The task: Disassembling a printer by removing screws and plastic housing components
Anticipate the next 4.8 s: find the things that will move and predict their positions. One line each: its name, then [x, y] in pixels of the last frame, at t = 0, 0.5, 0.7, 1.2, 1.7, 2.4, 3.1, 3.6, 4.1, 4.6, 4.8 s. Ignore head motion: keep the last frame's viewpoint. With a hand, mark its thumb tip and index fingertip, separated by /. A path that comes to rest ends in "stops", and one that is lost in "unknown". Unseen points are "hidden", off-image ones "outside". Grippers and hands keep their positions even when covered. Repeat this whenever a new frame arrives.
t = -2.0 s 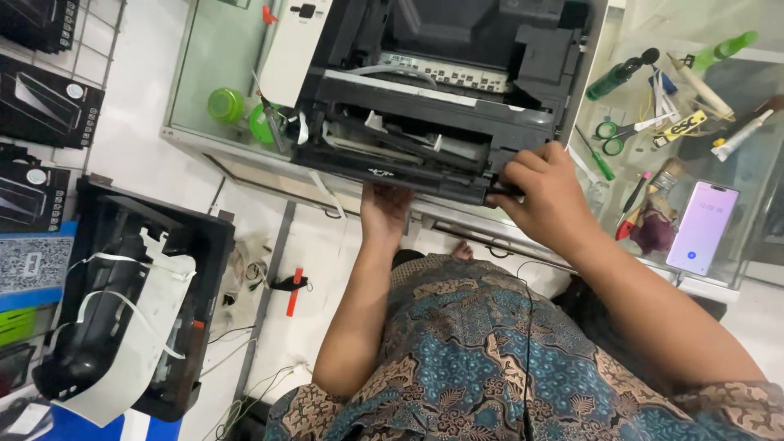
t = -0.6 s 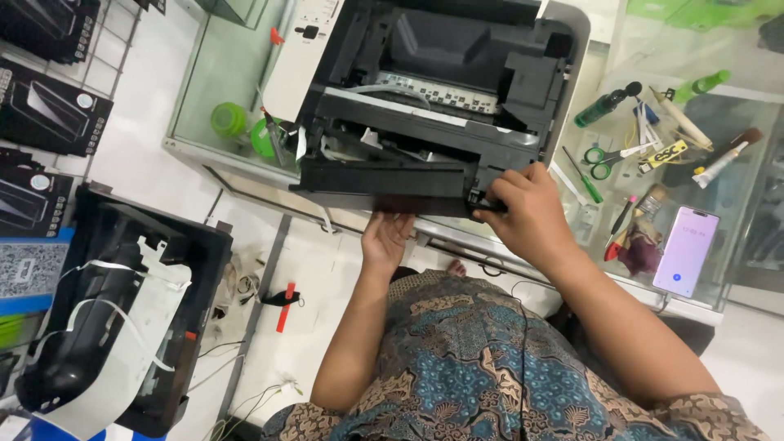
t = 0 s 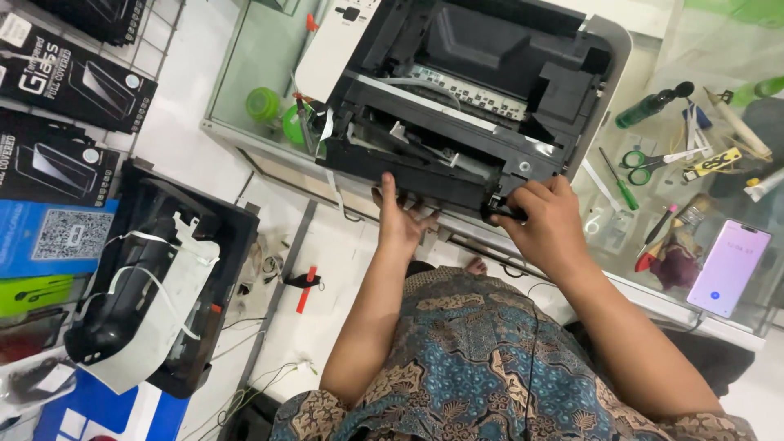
black plastic printer cover panel: [404, 181] [395, 210] [387, 223] [362, 245] [359, 252] [350, 239] [180, 288] [168, 282] [155, 277] stops
left hand: [384, 166]/[377, 188] [388, 211]/[390, 195] [369, 225]/[392, 200] [351, 229]/[373, 205] [378, 234]/[398, 235] [309, 288]/[315, 267] [158, 316]/[168, 309] [191, 297]/[219, 292] [329, 252]/[340, 265] [339, 153]/[336, 134] [429, 181]/[444, 159]
right hand: [496, 220]/[513, 208] [499, 220]/[514, 210] [498, 219]/[515, 209] [505, 220]/[520, 212] [500, 220]/[516, 197] [399, 257]/[388, 229] [345, 247]/[351, 250] [393, 244]/[391, 249] [432, 263]/[427, 237] [517, 228]/[535, 213] [485, 218]/[527, 172]

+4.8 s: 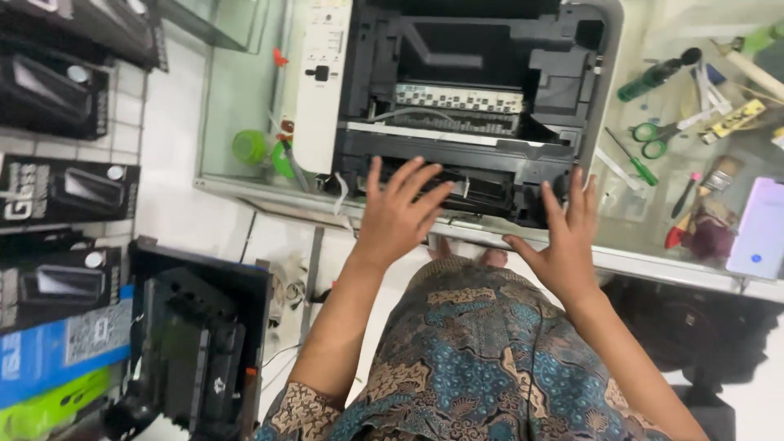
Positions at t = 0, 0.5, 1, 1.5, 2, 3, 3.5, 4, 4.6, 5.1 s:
left hand: [441, 208]/[453, 185] [477, 202]/[476, 193] [406, 173]/[407, 142] [367, 183]/[370, 163] [359, 189]/[285, 136] [350, 185]/[302, 126] [347, 190]/[294, 134] stops
right hand: [507, 234]/[543, 183] [503, 213]/[514, 183] [492, 217]/[513, 180] [503, 212]/[510, 181] [441, 220]/[461, 175] [417, 198]/[423, 182] [384, 200]/[377, 156] [404, 202]/[376, 178] [369, 198]/[361, 174] [371, 201]/[355, 171]

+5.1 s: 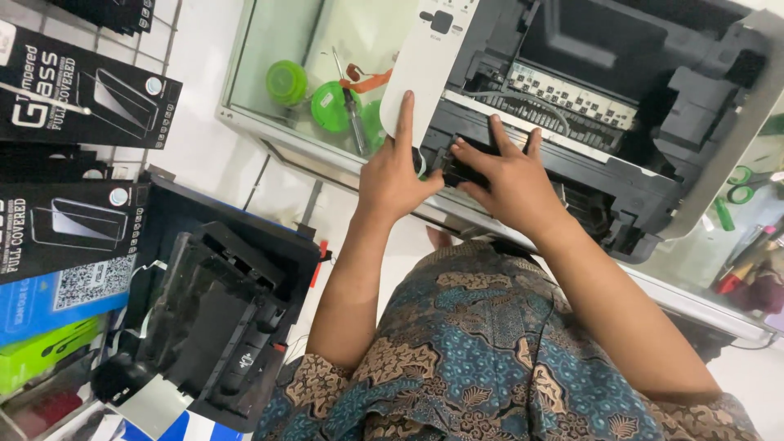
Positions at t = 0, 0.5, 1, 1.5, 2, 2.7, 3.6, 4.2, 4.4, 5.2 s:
left hand: [440, 175]/[408, 95] [446, 170]/[414, 86] [445, 169]/[417, 85] [452, 172]/[412, 87] [449, 171]/[407, 95] [441, 174]/[405, 91] [446, 178]/[377, 98] [444, 167]/[387, 112] [448, 172]/[387, 104] [442, 173]/[391, 90]
right hand: [462, 189]/[454, 152] [481, 202]/[475, 163] [484, 229]/[486, 166] [504, 181]/[499, 167] [514, 208]/[511, 175] [530, 201]/[514, 179] [502, 207]/[523, 171] [480, 179]/[471, 155] [480, 184]/[473, 157] [462, 192]/[459, 152]

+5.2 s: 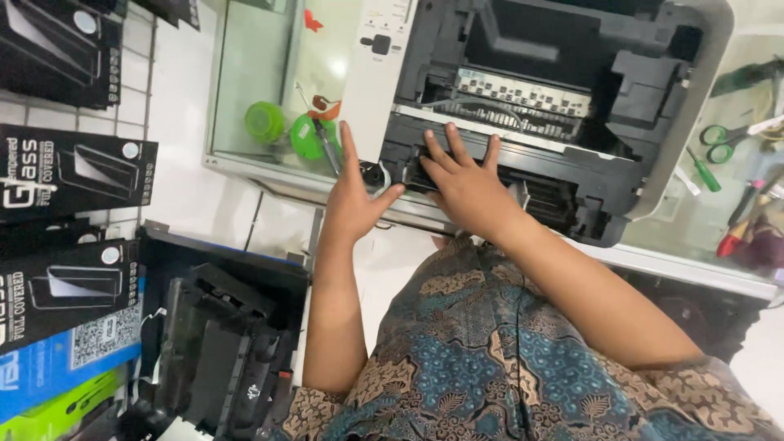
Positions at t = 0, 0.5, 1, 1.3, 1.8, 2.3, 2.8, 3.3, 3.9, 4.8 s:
left hand: [405, 186]/[342, 119] [406, 190]/[349, 120] [407, 186]/[346, 115] [408, 188]/[347, 118] [426, 188]/[359, 121] [405, 182]/[362, 130] [404, 186]/[374, 146] [402, 188]/[371, 151] [459, 195]/[458, 176] [455, 199]/[455, 162]
right hand: [434, 199]/[424, 162] [436, 191]/[416, 156] [443, 191]/[416, 167] [443, 191]/[418, 166] [461, 195]/[432, 175] [501, 215]/[487, 186] [558, 215]/[560, 202] [559, 220]/[564, 193] [568, 231]/[631, 180] [571, 229]/[624, 180]

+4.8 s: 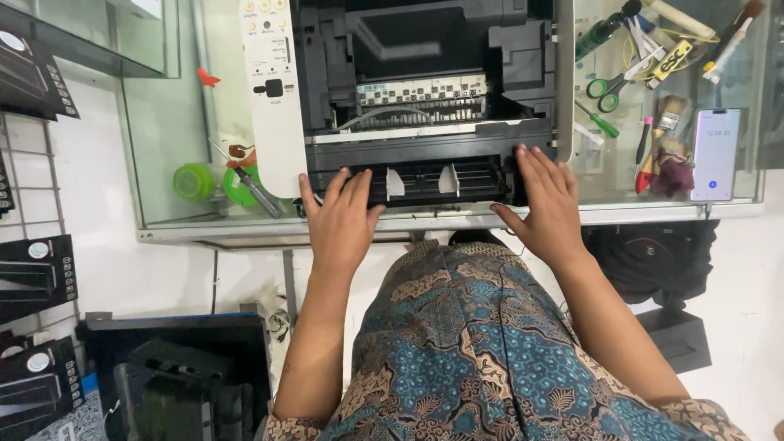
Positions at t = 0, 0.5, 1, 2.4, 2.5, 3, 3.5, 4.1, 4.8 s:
partly disassembled printer: [410, 98] [410, 98] [423, 109] [422, 140] [424, 138] [441, 114] [446, 92] [454, 63] [441, 95]
left hand: [380, 208]/[368, 174] [359, 202]/[349, 176] [315, 188]/[295, 180] [313, 156]/[239, 147] [310, 151]/[236, 141] [305, 73]/[223, 67] [306, 44]/[216, 34] [163, 61]/[146, 31] [242, 140]/[241, 114]
right hand: [492, 207]/[518, 150] [515, 198]/[534, 158] [497, 202]/[554, 161] [701, 203]/[703, 132] [718, 205]/[713, 130] [679, 129]/[726, 75] [617, 85]/outside [557, 147]/outside [569, 164]/[630, 80]

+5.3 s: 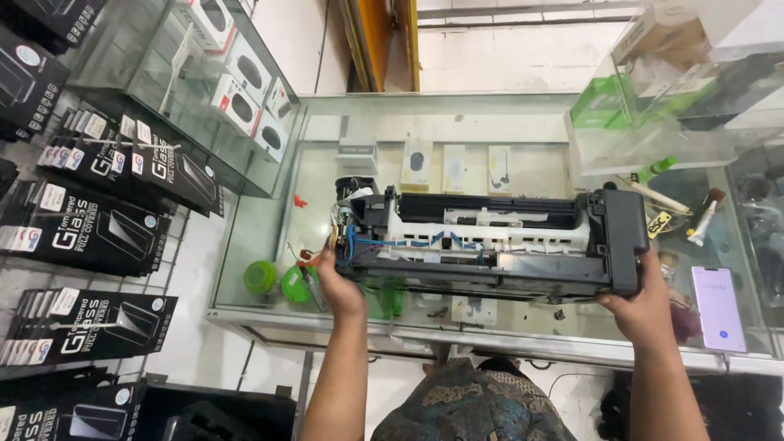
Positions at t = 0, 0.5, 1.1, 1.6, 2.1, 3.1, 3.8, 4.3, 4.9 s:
partly disassembled printer: [488, 243] [502, 239] [502, 244] [498, 247] [489, 238] [495, 239] [492, 235] [500, 237] [513, 236]
left hand: [326, 253]/[339, 234] [316, 263]/[327, 239] [357, 275]/[348, 261] [359, 281]/[352, 265] [362, 296]/[346, 269] [588, 288]/[575, 262] [588, 284]/[575, 259] [587, 285]/[577, 259] [580, 289]/[579, 259]
right hand: [601, 294]/[623, 235] [634, 310]/[669, 223] [599, 249]/[589, 207] [614, 241]/[602, 209] [649, 231]/[620, 209] [619, 300]/[626, 208] [627, 317]/[637, 212] [711, 304]/[727, 222] [598, 279]/[602, 271]

